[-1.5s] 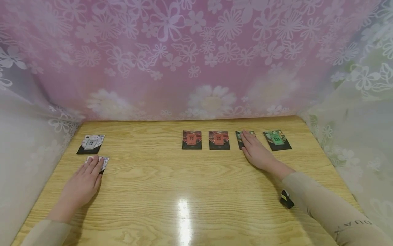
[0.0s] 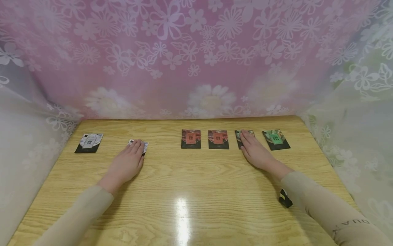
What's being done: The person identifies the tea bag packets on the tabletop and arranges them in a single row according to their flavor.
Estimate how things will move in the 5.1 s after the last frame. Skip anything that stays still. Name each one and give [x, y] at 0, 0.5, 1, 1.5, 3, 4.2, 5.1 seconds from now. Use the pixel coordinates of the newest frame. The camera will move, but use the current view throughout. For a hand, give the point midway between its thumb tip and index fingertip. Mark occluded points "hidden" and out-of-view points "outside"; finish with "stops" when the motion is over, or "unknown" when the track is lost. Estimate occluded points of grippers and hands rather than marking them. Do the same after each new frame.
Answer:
white and black tea bag packet: [136, 150] [150, 142] [161, 138] stops
left hand: [149, 150] [161, 142] [172, 136] [170, 136] [154, 138] [100, 137] [100, 141]

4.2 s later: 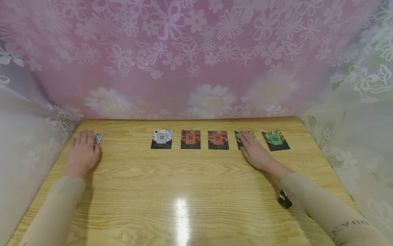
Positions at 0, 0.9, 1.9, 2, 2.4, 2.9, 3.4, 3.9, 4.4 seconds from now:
white and black tea bag packet: [89, 143] [90, 143] [111, 140] [114, 140] [125, 139] [131, 139] [130, 139] [128, 139] [132, 139]
left hand: [100, 137] [100, 141] [121, 137] [124, 137] [134, 136] [140, 136] [135, 136] [139, 139] [141, 141]

